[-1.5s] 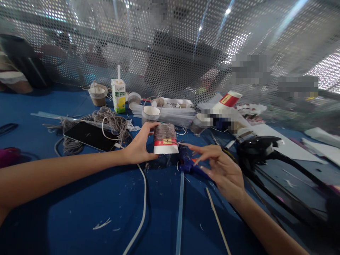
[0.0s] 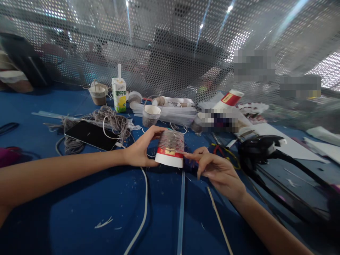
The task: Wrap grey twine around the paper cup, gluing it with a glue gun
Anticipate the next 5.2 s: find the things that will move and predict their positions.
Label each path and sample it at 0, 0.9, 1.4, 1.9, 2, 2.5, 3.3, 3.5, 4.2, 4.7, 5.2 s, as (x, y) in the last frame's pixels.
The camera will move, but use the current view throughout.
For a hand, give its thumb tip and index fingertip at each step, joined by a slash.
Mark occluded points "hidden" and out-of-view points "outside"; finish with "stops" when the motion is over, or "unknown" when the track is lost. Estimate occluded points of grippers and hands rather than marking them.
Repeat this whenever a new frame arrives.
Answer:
left hand: (161, 162)/(169, 131) (162, 160)/(172, 132) (161, 158)/(172, 132) (165, 160)/(169, 131) (166, 161)/(169, 131) (164, 165)/(166, 132) (163, 176)/(175, 133) (166, 167)/(174, 132) (166, 162)/(172, 131) stops
right hand: (203, 170)/(199, 173) (198, 170)/(197, 178) (191, 175)/(186, 178) (196, 174)/(191, 176) (196, 174)/(192, 176) (207, 175)/(200, 180) (180, 169)/(197, 142) (179, 173)/(200, 139) (200, 170)/(199, 171) (196, 175)/(196, 174) (203, 164)/(220, 149)

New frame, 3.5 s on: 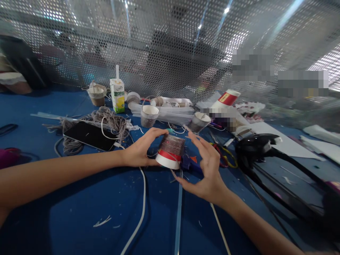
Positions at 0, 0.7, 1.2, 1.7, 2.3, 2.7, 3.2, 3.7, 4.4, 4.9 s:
red and white paper cup wrapped in grey twine: (171, 152) (170, 148) (169, 148) (170, 149) (170, 154) (163, 134) (164, 135) (166, 140) stops
blue hot glue gun: (190, 165) (190, 165) (190, 165) (190, 165) (190, 165) (190, 165) (196, 155) (200, 165) (204, 164) (210, 161)
left hand: (164, 166)/(172, 131) (164, 161)/(169, 130) (164, 160)/(169, 130) (162, 160)/(169, 127) (163, 166)/(172, 135) (156, 143)/(161, 120) (157, 144)/(161, 121) (157, 149)/(165, 125) (157, 149)/(163, 124) (158, 148)/(161, 122)
right hand: (177, 171)/(196, 138) (197, 168)/(196, 169) (193, 173)/(192, 172) (199, 163)/(216, 147) (178, 168)/(190, 137) (192, 172)/(192, 154) (192, 158)/(196, 159) (191, 164)/(196, 172) (197, 164)/(203, 173) (199, 162)/(208, 171)

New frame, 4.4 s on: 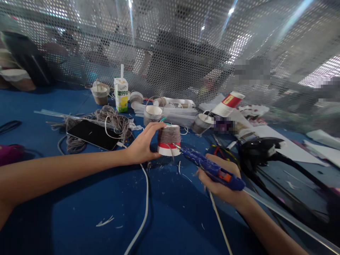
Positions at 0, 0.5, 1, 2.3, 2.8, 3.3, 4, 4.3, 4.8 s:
red and white paper cup wrapped in grey twine: (169, 140) (169, 139) (169, 138) (165, 137) (166, 137) (170, 142) (170, 144) (170, 145) (174, 153)
blue hot glue gun: (210, 167) (216, 164) (217, 159) (195, 163) stops
left hand: (160, 150)/(167, 125) (161, 149)/(165, 123) (162, 149)/(164, 123) (161, 150)/(164, 122) (161, 150)/(165, 122) (163, 156)/(166, 127) (163, 156)/(170, 129) (162, 155)/(171, 129) (166, 167)/(173, 134)
right hand: (200, 167)/(206, 176) (203, 165)/(211, 174) (204, 162)/(213, 171) (192, 183)/(182, 171) unknown

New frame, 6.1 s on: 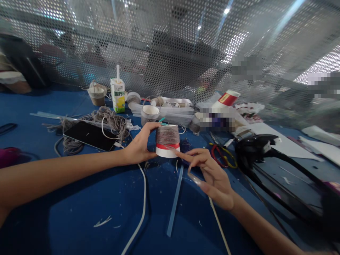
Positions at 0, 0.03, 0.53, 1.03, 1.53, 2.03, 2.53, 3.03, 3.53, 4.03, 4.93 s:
red and white paper cup wrapped in grey twine: (168, 141) (168, 141) (169, 142) (169, 143) (169, 145) (170, 147) (171, 149) (170, 156) (168, 147) (164, 138) (165, 140)
blue hot glue gun: (186, 156) (186, 156) (186, 156) (186, 156) (186, 156) (186, 156) (186, 156) (186, 156) (186, 156) (193, 162) (211, 157)
left hand: (163, 153)/(162, 125) (163, 153)/(162, 125) (161, 153)/(163, 126) (162, 153)/(165, 127) (163, 155)/(165, 128) (164, 160)/(166, 130) (164, 164)/(168, 131) (164, 172)/(173, 131) (165, 161)/(166, 129) (162, 150)/(160, 122) (162, 151)/(161, 124)
right hand: (194, 177)/(189, 170) (196, 176)/(191, 169) (215, 150)/(211, 151) (190, 169)/(189, 169) (208, 145)/(207, 155) (206, 156)/(202, 164) (198, 160)/(208, 144) (178, 168)/(191, 144) (187, 175)/(192, 173) (191, 169)/(192, 150) (194, 162)/(196, 160)

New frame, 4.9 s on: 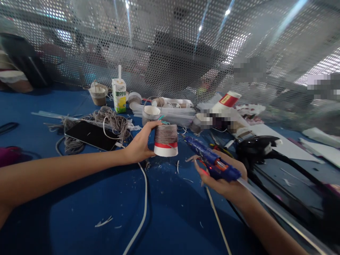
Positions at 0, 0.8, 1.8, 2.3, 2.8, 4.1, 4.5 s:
red and white paper cup wrapped in grey twine: (166, 140) (167, 142) (166, 140) (165, 137) (165, 137) (167, 143) (158, 126)
blue hot glue gun: (212, 158) (210, 171) (212, 168) (213, 163) (189, 166) stops
left hand: (164, 152)/(163, 125) (165, 153)/(164, 125) (163, 151)/(162, 124) (162, 149)/(161, 123) (162, 150)/(160, 123) (165, 155)/(164, 127) (159, 140)/(151, 116)
right hand: (196, 163)/(198, 161) (195, 168)/(196, 177) (197, 167)/(203, 177) (200, 162)/(203, 171) (186, 173)/(195, 149) (206, 160)/(193, 162) (211, 145)/(209, 149)

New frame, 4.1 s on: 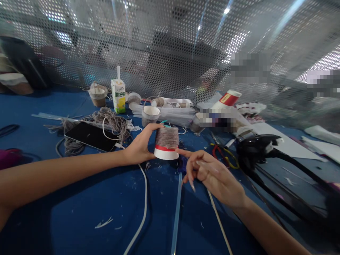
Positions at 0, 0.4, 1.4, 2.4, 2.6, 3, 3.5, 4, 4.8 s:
red and white paper cup wrapped in grey twine: (167, 143) (158, 126) (159, 137) (160, 139) (160, 139) (160, 139) (160, 139) (160, 139) (154, 140)
blue hot glue gun: (183, 164) (183, 164) (183, 164) (183, 164) (183, 164) (183, 164) (183, 164) (183, 164) (194, 165)
left hand: (165, 155)/(164, 127) (158, 140)/(150, 117) (162, 149)/(156, 122) (184, 113)/(179, 115) (166, 101)/(171, 102) (143, 115)/(152, 115) (143, 124)/(153, 126) (154, 121)/(151, 123) (154, 149)/(146, 131)
right hand: (205, 160)/(192, 162) (211, 145)/(209, 149) (181, 120)/(176, 120) (219, 97)/(215, 92) (214, 100)/(210, 96) (185, 117)/(181, 118) (194, 118)/(193, 121) (196, 141)/(190, 139) (194, 172)/(191, 163)

